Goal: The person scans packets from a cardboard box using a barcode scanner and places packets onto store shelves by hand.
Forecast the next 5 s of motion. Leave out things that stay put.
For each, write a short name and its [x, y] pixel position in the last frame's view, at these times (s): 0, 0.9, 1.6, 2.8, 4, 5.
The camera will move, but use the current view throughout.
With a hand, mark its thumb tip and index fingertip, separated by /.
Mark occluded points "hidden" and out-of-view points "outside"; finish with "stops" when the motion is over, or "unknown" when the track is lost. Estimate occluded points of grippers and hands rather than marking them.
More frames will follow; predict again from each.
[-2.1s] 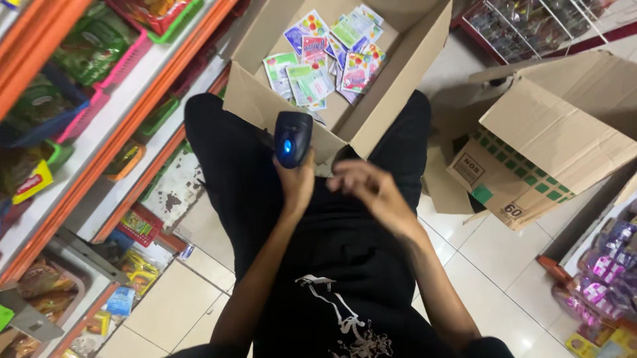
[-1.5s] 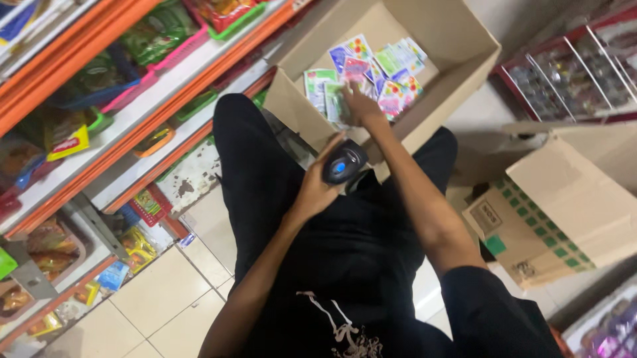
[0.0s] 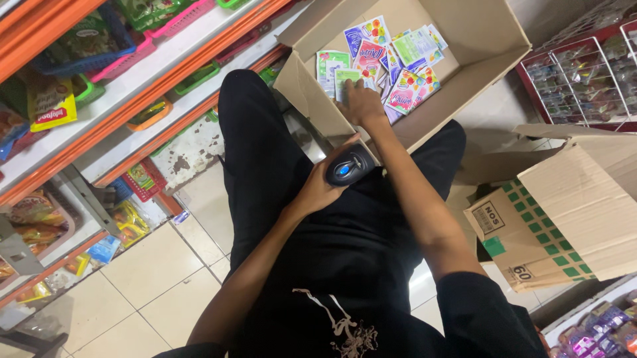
black barcode scanner: [349, 165] [286, 146] [219, 166] [224, 184] [456, 186] [366, 182]
pink and green Nutrijell packet: [348, 86] [312, 79] [227, 248] outside hidden [601, 324]
left hand: [353, 178]/[355, 136] [295, 163]/[287, 129] [270, 167]/[250, 147] [241, 203]/[229, 174] [494, 221]/[499, 207] [384, 205]/[375, 203]
right hand: [335, 103]/[350, 81] [329, 65]/[328, 50] [291, 105]/[301, 80] [278, 188]/[272, 176] [478, 283]/[476, 243] [406, 173]/[403, 157]

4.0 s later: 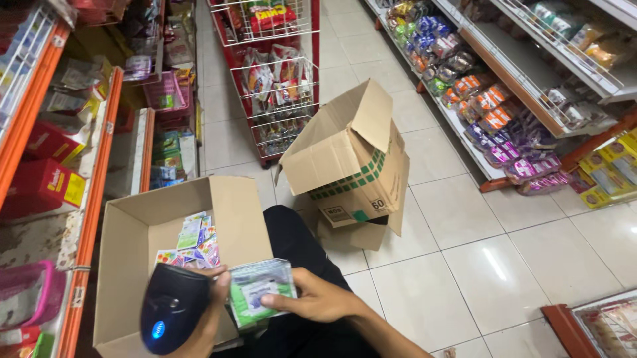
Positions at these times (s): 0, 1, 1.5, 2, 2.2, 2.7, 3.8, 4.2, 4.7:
black barcode scanner: [174, 307] outside outside outside outside outside hidden hidden hidden
pink and green Nutrijell packet: [262, 291] [210, 297] [204, 302] [197, 338] [175, 314] outside outside hidden hidden
left hand: [227, 281]/[220, 274] [197, 351]/[196, 357] [185, 350]/[175, 353] outside outside outside unknown
right hand: [264, 309]/[248, 293] [210, 311]/[207, 304] [205, 315]/[202, 306] [205, 316]/[206, 310] [199, 326]/[186, 323] [209, 344]/[191, 321] outside unknown

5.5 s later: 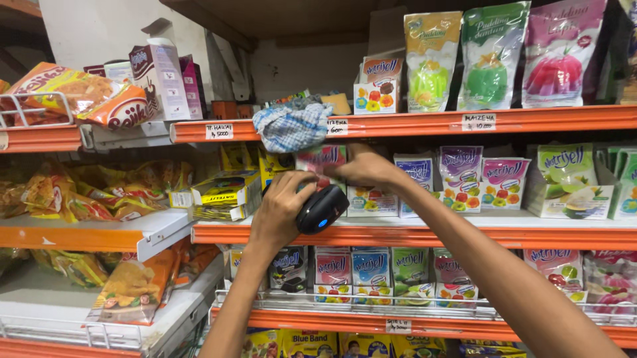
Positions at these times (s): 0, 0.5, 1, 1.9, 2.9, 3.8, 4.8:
black barcode scanner: [320, 209] [313, 202] outside outside outside outside outside
left hand: [308, 202]/[314, 186] [304, 204]/[308, 184] [452, 349]/[446, 339] outside outside outside outside
right hand: [319, 166]/[326, 149] [328, 168]/[330, 143] outside outside outside outside outside

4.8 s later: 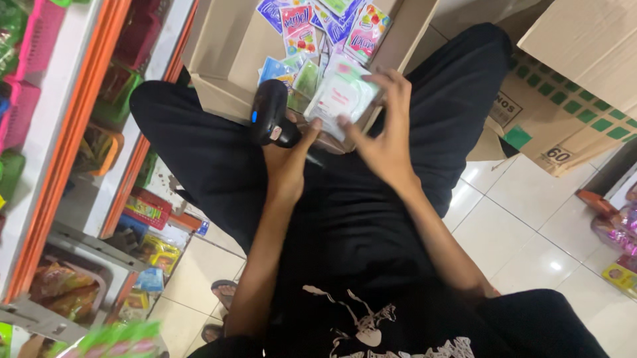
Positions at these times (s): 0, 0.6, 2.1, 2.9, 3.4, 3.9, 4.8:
black barcode scanner: [270, 114] [267, 127] [253, 166] [233, 151] [201, 149] [156, 184] [269, 357]
pink and white Nutrijell packet: [341, 97] [313, 127] [318, 112] [309, 132] [298, 137] [291, 194] [328, 235]
left hand: [318, 127]/[294, 115] [284, 151]/[270, 136] [300, 180]/[284, 171] [279, 154]/[261, 150] [264, 156]/[236, 148] [247, 199]/[216, 193] [246, 349]/[217, 352]
right hand: [340, 130]/[361, 94] [343, 126]/[335, 107] [334, 120]/[323, 103] [325, 138]/[318, 117] [325, 145]/[317, 125] [328, 165]/[319, 166] [317, 274]/[303, 224]

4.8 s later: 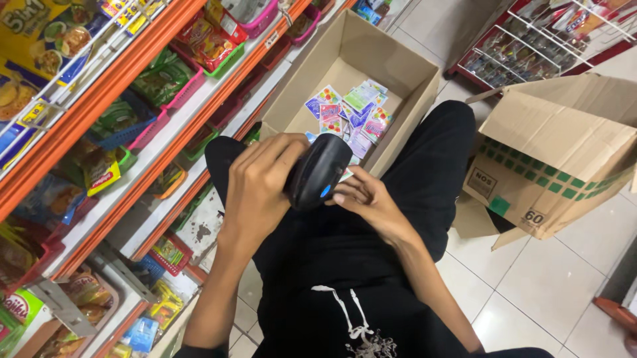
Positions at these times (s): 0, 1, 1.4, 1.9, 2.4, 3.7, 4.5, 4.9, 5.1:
black barcode scanner: [318, 171] [289, 120] [209, 97] [168, 107] [138, 148] outside outside outside outside
pink and white Nutrijell packet: [345, 175] [343, 148] [310, 96] [267, 48] [222, 108] outside outside outside outside
left hand: [305, 176]/[304, 147] [327, 133]/[318, 128] [263, 99]/[253, 100] [219, 102]/[204, 86] [193, 124]/[182, 123] outside outside outside outside
right hand: [335, 201]/[331, 169] [346, 157]/[341, 149] [316, 95]/[307, 94] [285, 53]/[272, 45] [231, 102]/[222, 92] outside outside outside outside

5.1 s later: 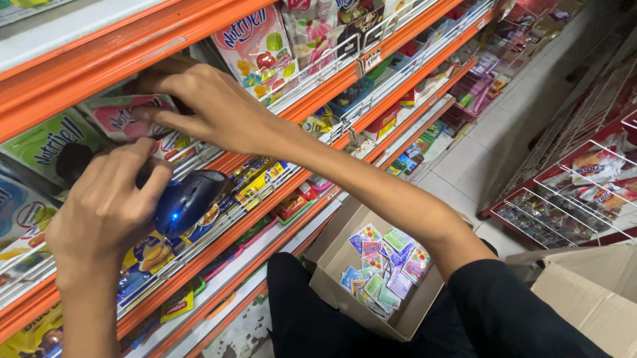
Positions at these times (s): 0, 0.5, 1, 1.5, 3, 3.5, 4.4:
black barcode scanner: [189, 202] [191, 206] [184, 212] [307, 283] [377, 261] [377, 261] [374, 267]
pink and white Nutrijell packet: [139, 121] [131, 132] [134, 135] [134, 135] hidden hidden hidden
left hand: [151, 170]/[153, 166] [151, 182]/[153, 169] [138, 182]/[137, 173] [295, 256]/[299, 255] [373, 269]/[372, 256] [369, 268]/[371, 254] [366, 277]/[370, 259]
right hand: [147, 124]/[139, 93] [134, 126]/[122, 104] [204, 152]/[190, 145] [401, 302]/[402, 292] [391, 280]/[389, 273] [389, 274]/[389, 271] [390, 293]/[381, 275]

